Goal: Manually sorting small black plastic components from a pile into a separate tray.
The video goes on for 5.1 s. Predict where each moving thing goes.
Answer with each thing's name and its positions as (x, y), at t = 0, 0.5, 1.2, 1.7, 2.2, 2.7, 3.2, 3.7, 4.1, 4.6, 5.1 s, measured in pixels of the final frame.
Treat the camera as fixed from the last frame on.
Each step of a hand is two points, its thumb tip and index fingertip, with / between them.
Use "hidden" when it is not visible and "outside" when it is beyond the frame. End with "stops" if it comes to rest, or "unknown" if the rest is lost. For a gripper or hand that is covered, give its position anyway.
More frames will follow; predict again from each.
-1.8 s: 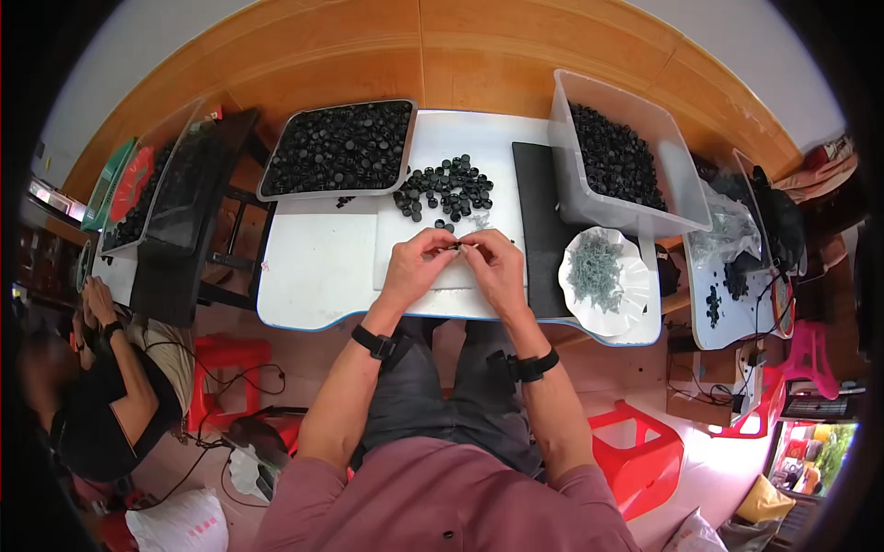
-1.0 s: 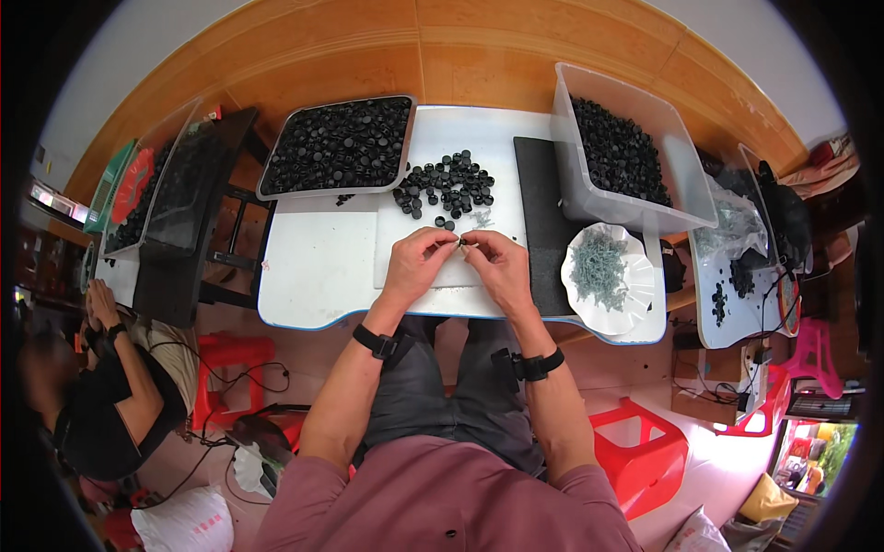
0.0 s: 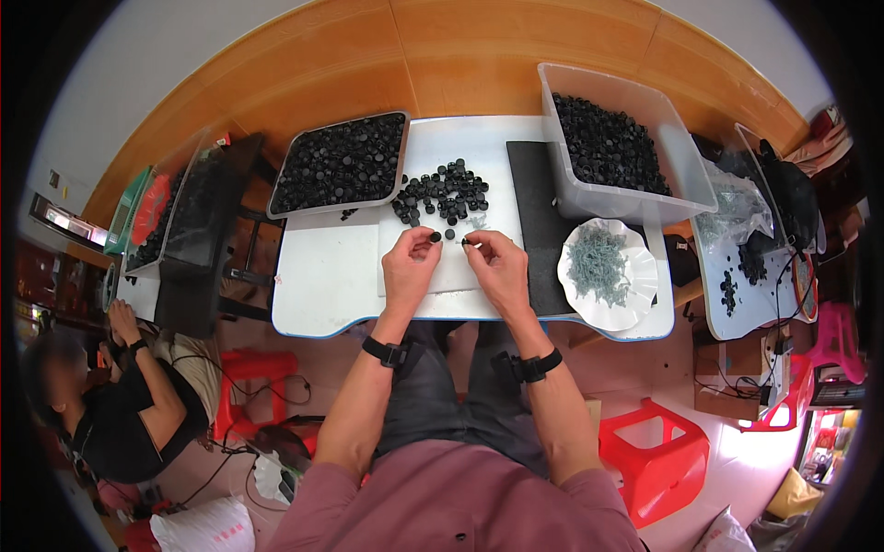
round black plastic cap: (435, 236) (449, 245) (451, 247) (453, 245) (455, 244) (456, 246) (454, 245) stops
left hand: (438, 244)/(432, 233) (451, 253)/(446, 237) (452, 254)/(448, 234) (454, 252)/(449, 236) stops

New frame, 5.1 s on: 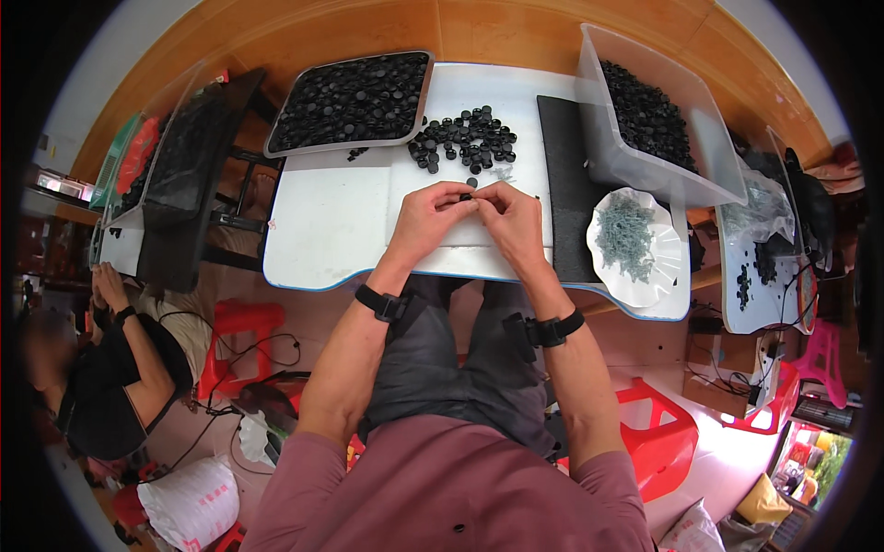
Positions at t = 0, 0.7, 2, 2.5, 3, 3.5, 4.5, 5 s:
left hand: (474, 204)/(472, 192) (476, 204)/(473, 190) outside (504, 287)/(508, 273) (476, 192)/(470, 172) (470, 164)/(463, 151) (466, 194)/(466, 182) (466, 204)/(465, 189)
right hand: (481, 199)/(479, 195) (498, 196)/(493, 188) (513, 180)/(515, 171) (510, 182)/(511, 176) (506, 188)/(510, 184) (512, 188)/(513, 183) (507, 196)/(504, 184) (485, 205)/(480, 197)

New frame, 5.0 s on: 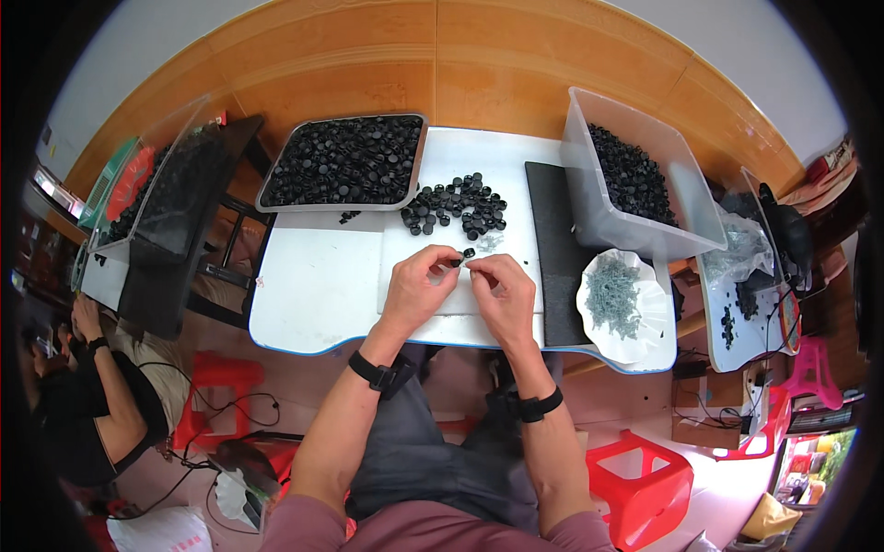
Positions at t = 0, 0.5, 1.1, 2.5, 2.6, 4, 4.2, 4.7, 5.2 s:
small black plastic piece: (456, 262) (455, 267) (460, 270) (460, 264) (461, 265) (483, 258) (480, 258) (475, 261) (471, 265)
right hand: (477, 272)/(472, 264) (473, 275)/(471, 268) (476, 275)/(473, 269) (475, 267)/(473, 258) (475, 267)/(472, 257) (483, 263)/(484, 251) (481, 265)/(483, 251) (478, 268)/(481, 255) (472, 271)/(476, 260)

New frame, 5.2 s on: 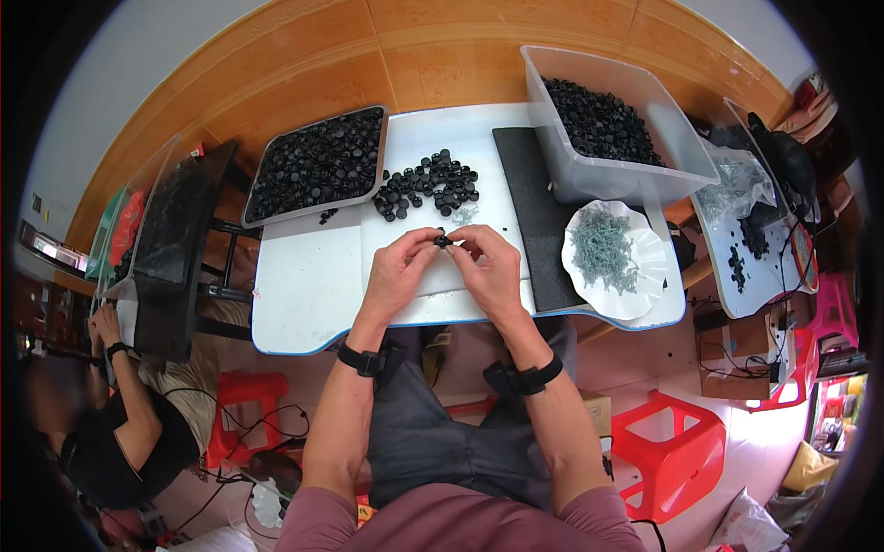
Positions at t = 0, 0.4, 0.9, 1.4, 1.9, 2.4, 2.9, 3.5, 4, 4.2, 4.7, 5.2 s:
right hand: (451, 248)/(453, 236) (451, 248)/(452, 237) (454, 246)/(452, 236) (455, 246)/(450, 238) (458, 247)/(452, 239) (460, 249)/(454, 241) (458, 250)/(451, 243) (459, 258)/(442, 244) (457, 265)/(435, 242) (457, 261)/(439, 243) (451, 256)/(449, 248) (448, 254)/(448, 248)

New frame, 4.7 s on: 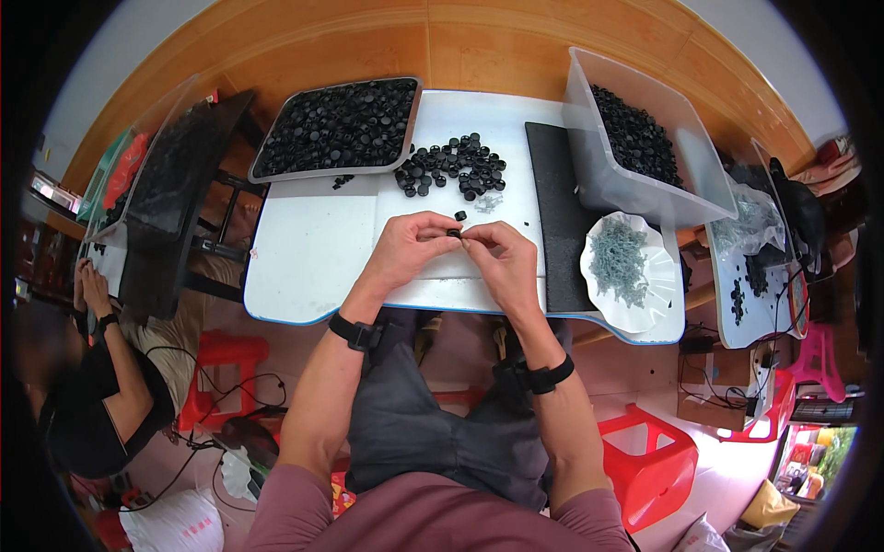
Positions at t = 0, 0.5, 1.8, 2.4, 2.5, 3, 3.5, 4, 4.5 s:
left hand: (456, 244)/(458, 228) (458, 245)/(460, 229) (464, 227)/(462, 213) (317, 148)/(314, 118) (313, 153)/(314, 122) (418, 204)/(423, 189) (428, 170)/(430, 173) (439, 174)/(437, 173) (444, 236)/(449, 224)
right hand: (468, 242)/(467, 233) (465, 240)/(466, 233) (481, 234)/(479, 227) (478, 235)/(476, 230) (479, 234)/(476, 227) (484, 227)/(483, 219) (479, 228)/(478, 221) (490, 225)/(490, 218) (499, 217)/(494, 210)

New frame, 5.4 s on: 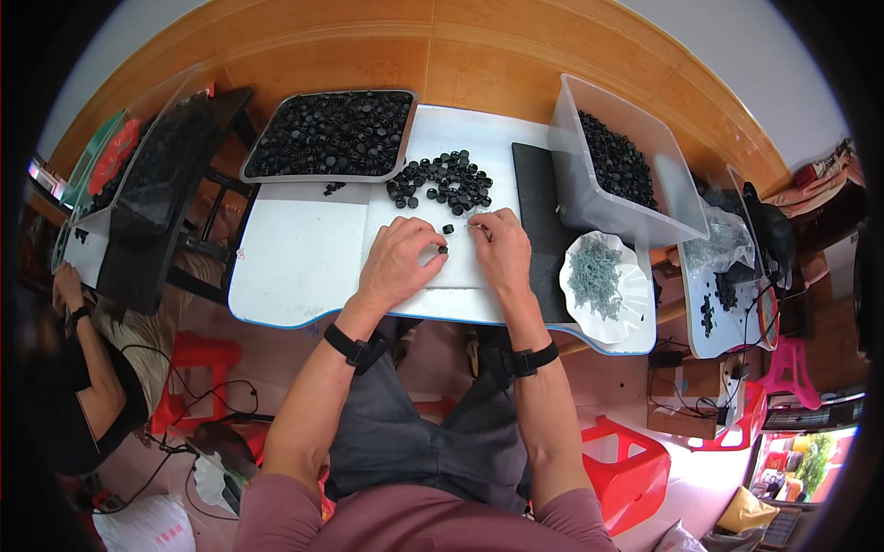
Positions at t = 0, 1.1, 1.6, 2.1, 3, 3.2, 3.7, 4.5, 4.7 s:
small black plastic piece: (442, 250) (438, 243) (436, 244) (437, 247) (439, 248) (440, 247) (443, 243) (479, 224) (475, 222)
left hand: (440, 257)/(440, 246) (437, 250)/(438, 237) (434, 252)/(437, 238) (434, 252)/(438, 241) (439, 253)/(440, 240) (439, 254)/(438, 240) (439, 251)/(440, 237) (446, 236)/(440, 220) (445, 238)/(440, 225)
right hand: (476, 229)/(476, 225) (457, 245)/(456, 238) (453, 250)/(450, 242) (451, 250)/(449, 243) (450, 247)/(451, 243) (450, 246)/(449, 242) (449, 249)/(449, 238) (477, 230)/(480, 218) (474, 229)/(478, 218)

